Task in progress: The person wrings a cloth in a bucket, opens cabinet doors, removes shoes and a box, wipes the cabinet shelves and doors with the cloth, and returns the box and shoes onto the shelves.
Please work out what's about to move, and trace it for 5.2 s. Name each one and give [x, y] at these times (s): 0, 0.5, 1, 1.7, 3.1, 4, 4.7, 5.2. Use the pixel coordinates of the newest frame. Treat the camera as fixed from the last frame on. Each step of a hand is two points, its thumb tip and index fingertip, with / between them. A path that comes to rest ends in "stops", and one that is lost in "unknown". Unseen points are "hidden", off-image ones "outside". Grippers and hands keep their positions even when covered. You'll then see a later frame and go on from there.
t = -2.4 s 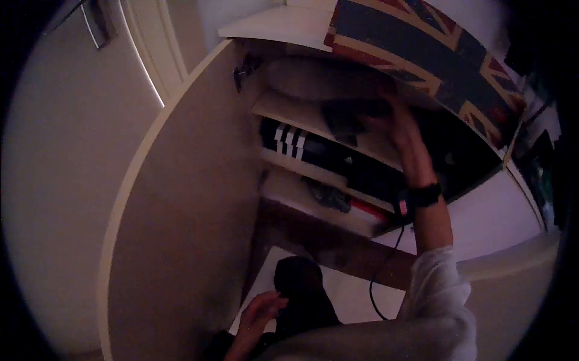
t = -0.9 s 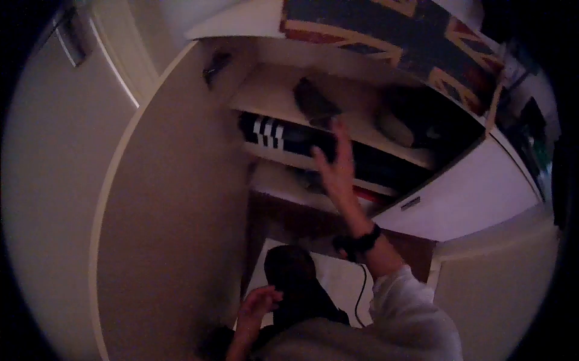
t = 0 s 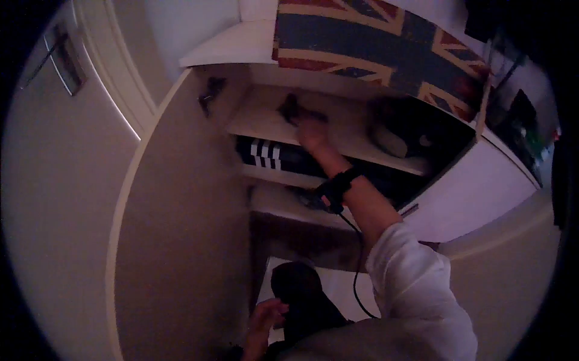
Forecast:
dark green cloth: [299, 112] [327, 87] [346, 104] [293, 90] [322, 108] [247, 104] [302, 94] [350, 103]
left hand: [278, 311]/[279, 304] [274, 319]/[275, 309] [274, 316]/[276, 307] [270, 309]/[273, 302] [278, 313]/[283, 307] [276, 304]/[278, 298] [284, 310]/[283, 299] [276, 327]/[274, 312]
right hand: [306, 125]/[301, 113] [345, 85]/[345, 78] [361, 84]/[364, 79] [275, 87]/[277, 80] [327, 97]/[322, 87] [234, 121]/[237, 112] [301, 109]/[292, 102] [342, 104]/[343, 92]

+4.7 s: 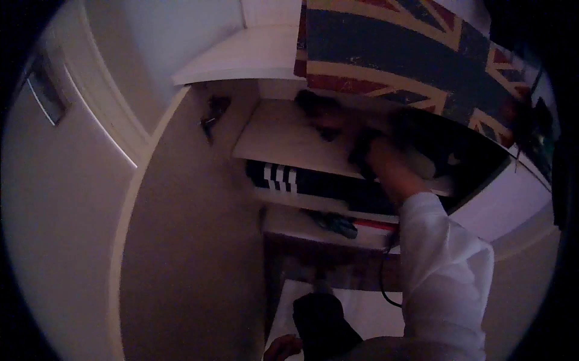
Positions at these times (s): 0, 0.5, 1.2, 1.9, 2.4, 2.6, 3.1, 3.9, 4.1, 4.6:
dark green cloth: [318, 110] [370, 120] [366, 134] [370, 120] [349, 155] [360, 118] [344, 113] [335, 138] [342, 172] [382, 172]
left hand: [297, 343]/[296, 330] outside/[288, 347] [297, 358]/[298, 346] [278, 358]/[280, 346] outside/[303, 354] outside/[306, 359] [295, 350]/[298, 341] [310, 360]/[310, 353] outside/[319, 356] outside/[320, 350]
right hand: [317, 126]/[307, 119] [363, 121]/[362, 108] [358, 154]/[362, 134] [356, 114]/[357, 105] [368, 153]/[367, 143] [378, 104]/[372, 100] [344, 120]/[349, 107] [355, 144]/[351, 134] [367, 180]/[359, 169] [394, 163]/[390, 149]

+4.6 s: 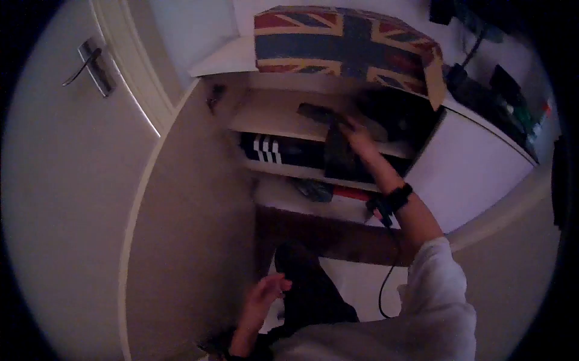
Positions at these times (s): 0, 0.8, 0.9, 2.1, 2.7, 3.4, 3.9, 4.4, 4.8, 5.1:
dark green cloth: [335, 134] [275, 131] [285, 144] [427, 353] hidden hidden [308, 234] [314, 230] [310, 241] [311, 242]
Union Jack shoe box: [346, 49] [346, 49] [346, 49] [346, 49] [346, 49] [346, 49] [346, 49] [338, 48] [330, 47] [303, 46]
left hand: [278, 285]/[281, 276] [261, 292]/[265, 286] [255, 297]/[259, 291] [282, 283]/[284, 274] [274, 272]/[276, 263] [261, 271]/[264, 260] [301, 234]/[310, 225] [303, 229]/[306, 219] [300, 237]/[301, 229] [302, 238]/[302, 229]
right hand: [342, 126]/[341, 117] [287, 134]/[281, 128] [304, 152]/[297, 144] [438, 354]/[440, 350] outside [404, 358]/[409, 356] [321, 254]/[313, 239] [435, 31]/[429, 48] [418, 32]/[403, 54] [392, 30]/[378, 54]

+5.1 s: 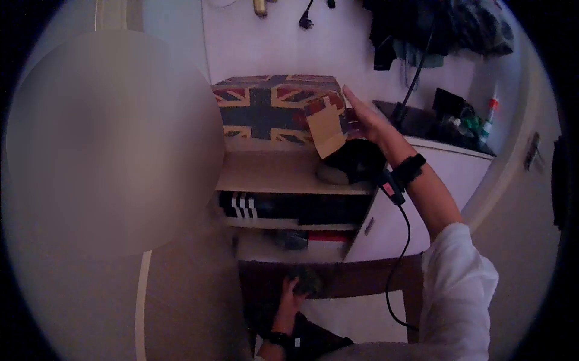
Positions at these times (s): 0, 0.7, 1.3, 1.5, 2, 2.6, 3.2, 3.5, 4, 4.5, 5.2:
dark green cloth: [306, 282] [299, 285] [295, 286] [288, 284] [296, 286] [302, 291] [300, 289] [298, 290] [313, 286] stops
Union Jack shoe box: [276, 110] [272, 110] [266, 111] [265, 107] [266, 117] [292, 220] [265, 176] [254, 176] stops
left hand: [297, 280]/[294, 273] [290, 284]/[286, 276] [287, 284]/[286, 276] [285, 281]/[284, 274] [290, 285]/[285, 276] [293, 283]/[289, 275] [295, 284]/[289, 278] [296, 286]/[290, 279] [310, 284]/[303, 276] [318, 287]/[308, 280] [313, 287]/[302, 281]
right hand: [349, 89]/[338, 108] [360, 101]/[331, 124] [325, 85]/[316, 104] [320, 85]/[315, 103] [336, 113]/[323, 119] [382, 245]/[365, 239] [313, 181]/[307, 184] [304, 174]/[299, 176] [298, 153]/[293, 161] [291, 188]/[296, 168] [351, 139]/[360, 130]

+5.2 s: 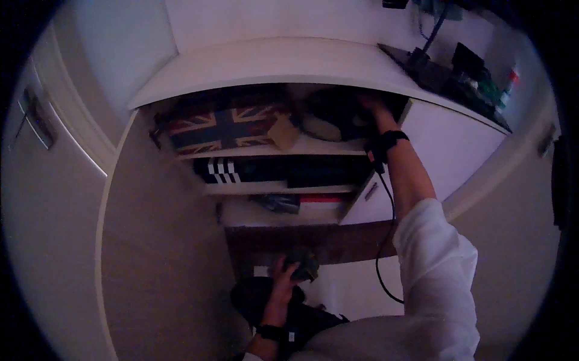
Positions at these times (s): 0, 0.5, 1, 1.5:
black sneakers with white swoosh: [342, 116] [340, 116] [337, 110] [296, 98]
right hand: [353, 87]/[364, 78] [351, 96]/[369, 86] [354, 94]/[369, 86] [313, 71]/[328, 69]

